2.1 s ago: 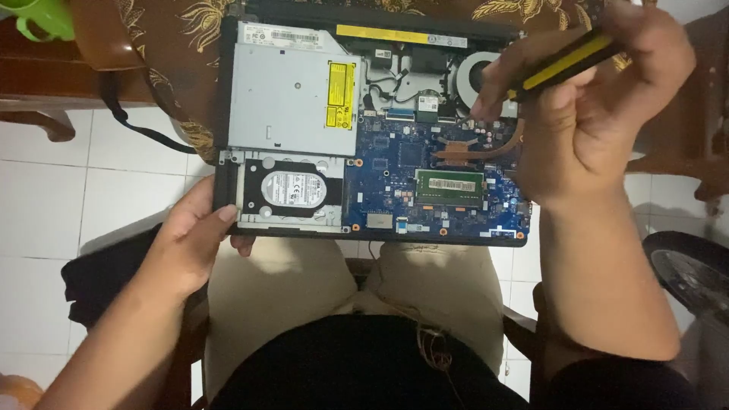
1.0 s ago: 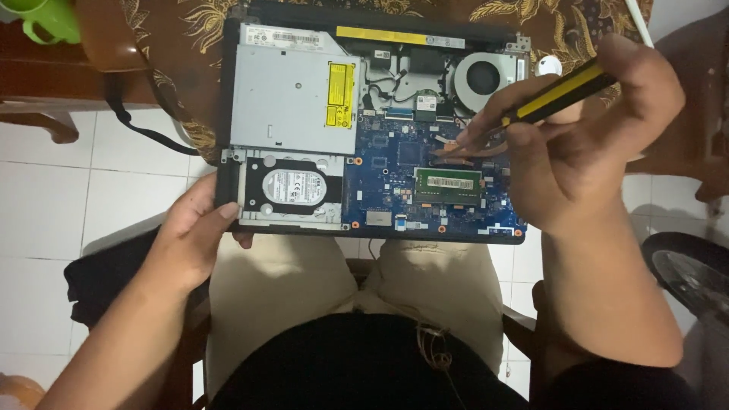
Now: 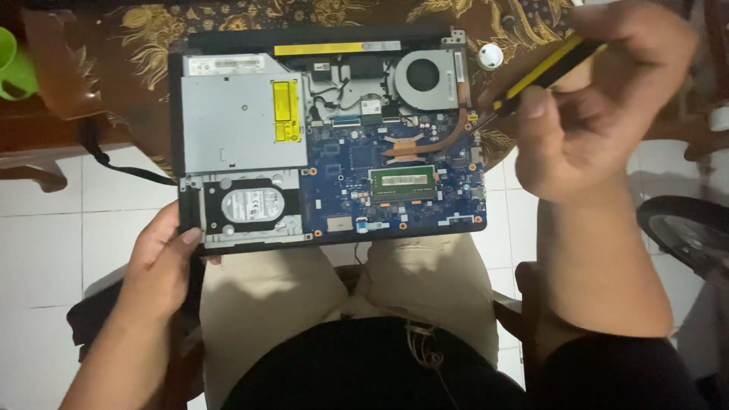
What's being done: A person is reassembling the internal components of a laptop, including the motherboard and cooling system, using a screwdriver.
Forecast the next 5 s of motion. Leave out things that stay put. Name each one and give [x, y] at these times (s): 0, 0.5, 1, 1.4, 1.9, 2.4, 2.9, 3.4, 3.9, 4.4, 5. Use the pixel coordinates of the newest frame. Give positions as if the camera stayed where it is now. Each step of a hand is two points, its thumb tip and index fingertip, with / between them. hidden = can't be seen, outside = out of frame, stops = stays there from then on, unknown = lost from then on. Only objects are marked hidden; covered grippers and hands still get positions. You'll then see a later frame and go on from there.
black and yellow screwdriver: [533, 80] [521, 80] [514, 82] [510, 93] [507, 93] [505, 95] [505, 98] [509, 93] [502, 100] [480, 108] [556, 86]
right hand: [532, 83]/[583, 40] [533, 86]/[585, 43] [526, 88]/[566, 46] [527, 100]/[558, 58] [505, 112]/[545, 57] [511, 102]/[544, 60] [517, 103]/[546, 65] [538, 96]/[546, 60] [536, 87]/[542, 68] [482, 119]/[482, 71] [525, 98]/[585, 34]

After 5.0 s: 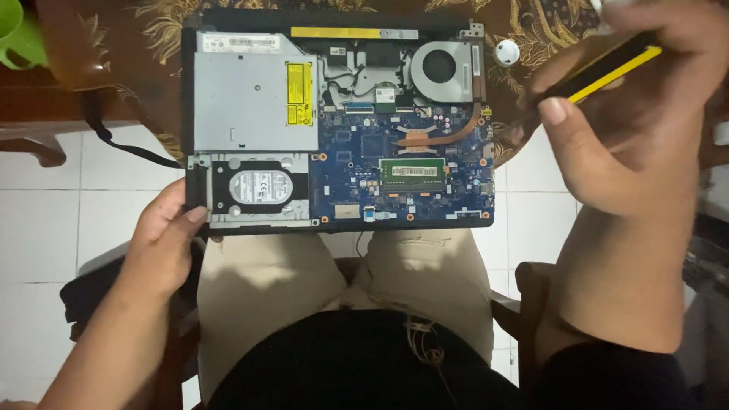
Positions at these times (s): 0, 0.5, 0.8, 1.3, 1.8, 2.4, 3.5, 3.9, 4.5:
black and yellow screwdriver: [581, 82] [551, 103] [549, 102] [553, 105] [540, 128] [543, 122] [429, 144] [356, 99] [305, 91]
left hand: [204, 207]/[222, 183] [202, 213]/[215, 185] [201, 216]/[215, 180] [202, 214]/[213, 178] [202, 212]/[213, 178] [199, 211]/[212, 183] [223, 204]/[223, 210] [215, 203]/[237, 199] [207, 198]/[239, 181]
right hand: [547, 93]/[617, 29] [514, 120]/[569, 72] [513, 116]/[564, 71] [518, 120]/[574, 72] [527, 134]/[516, 96] [563, 119]/[547, 66] [429, 148]/[416, 140] [372, 106]/[354, 48] [324, 100]/[303, 38]

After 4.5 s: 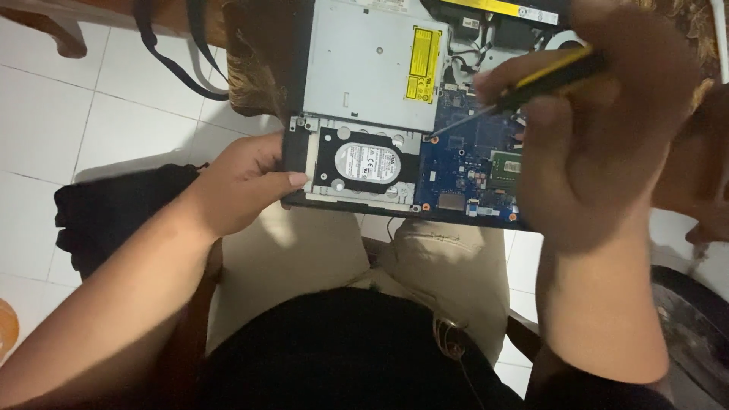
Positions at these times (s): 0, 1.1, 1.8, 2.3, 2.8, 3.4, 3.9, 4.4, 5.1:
open laptop with exposed motherboard: [452, 109] [450, 108] [447, 113] [437, 103] [402, 97] [406, 105] [401, 121] [391, 128] [421, 149]
black and yellow screwdriver: [533, 88] [516, 204] [494, 207] [651, 187] [720, 29] [608, 60] [625, 78] [599, 125] [546, 246]
left hand: [305, 174]/[333, 158] [307, 180]/[322, 180] [302, 183]/[306, 188] [303, 197]/[324, 163] [261, 165]/[254, 126] [252, 138]/[263, 120] [236, 134]/[231, 146] [277, 167]/[267, 152] [366, 76]/[347, 26]
right hand: [543, 99]/[584, 29] [496, 214]/[571, 169] [504, 219]/[520, 188] [640, 199]/[671, 154] [689, 34]/outside [591, 65]/[586, 41] [594, 92]/[589, 101] [564, 145]/[593, 164] [517, 251]/[519, 264]

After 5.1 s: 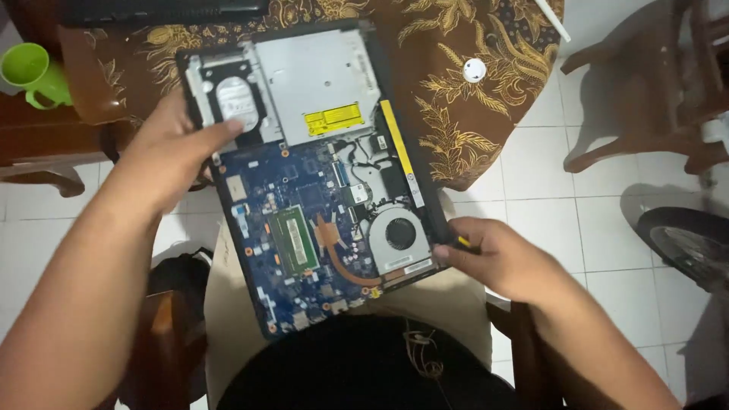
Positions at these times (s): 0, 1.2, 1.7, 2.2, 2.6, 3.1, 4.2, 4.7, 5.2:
open laptop with exposed motherboard: [313, 177] [330, 137] [330, 137] [332, 134] [332, 138] stops
black and yellow screwdriver: [461, 240] [455, 246] [465, 232] [487, 130] [503, 55] [497, 55] [471, 58] [462, 59] [440, 64]
left hand: [241, 128]/[229, 94] [238, 74]/[232, 63] [225, 80]/[227, 79] [234, 88]/[229, 56] [238, 91]/[232, 61] [233, 93]/[236, 67] stops
right hand: [435, 250]/[443, 262] [426, 271]/[424, 246] [461, 245]/[447, 229] [533, 5]/outside [476, 80]/[480, 51] [470, 80]/[476, 51] [451, 66]/[463, 31] [465, 66]/[456, 53] [448, 80]/[438, 59]

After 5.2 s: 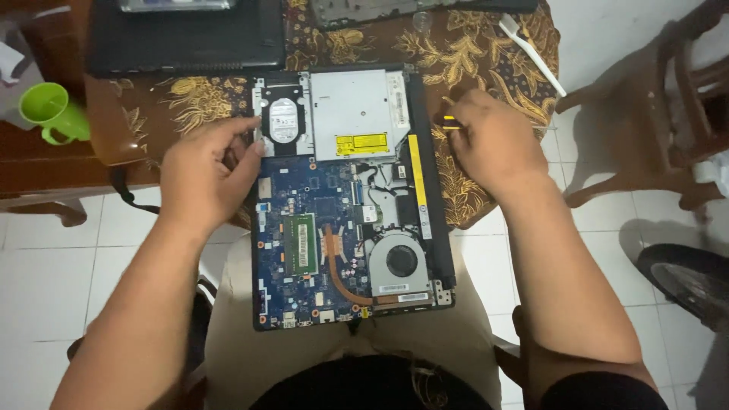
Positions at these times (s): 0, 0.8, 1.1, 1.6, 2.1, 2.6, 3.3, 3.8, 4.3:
black and yellow screwdriver: [449, 118] [474, 110] [590, 71] [552, 87] [526, 99] [527, 101] [530, 98] [537, 97] [538, 97]
right hand: [456, 133]/[447, 114] [480, 120]/[474, 104] [585, 78]/[581, 69] [545, 86]/[549, 95] [516, 96]/[528, 113] [512, 94]/[523, 110] [513, 97]/[525, 84] [516, 95]/[526, 100] [517, 96]/[528, 102]

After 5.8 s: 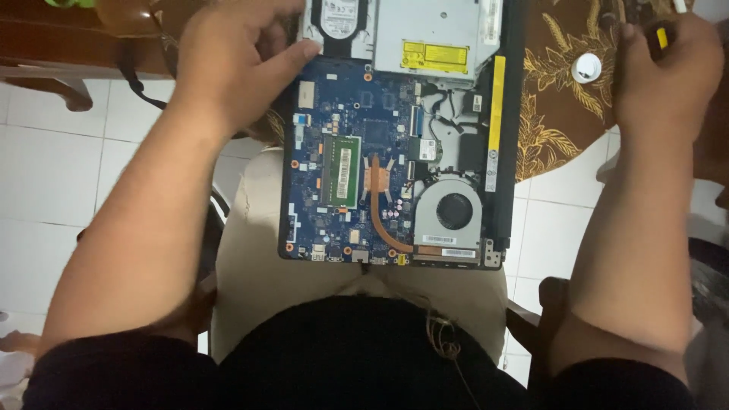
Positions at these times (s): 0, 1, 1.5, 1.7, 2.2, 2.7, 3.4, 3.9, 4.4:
left hand: [312, 45]/[311, 29] [312, 40]/[306, 27] [322, 69]/[324, 30] [321, 68]/[320, 31] [309, 60]/[313, 27] [311, 61]/[287, 73] [303, 67]/[293, 80] [298, 67]/[290, 81] [372, 120]/[404, 121]
right hand: [630, 29]/[641, 40] [620, 23]/[608, 49] unknown

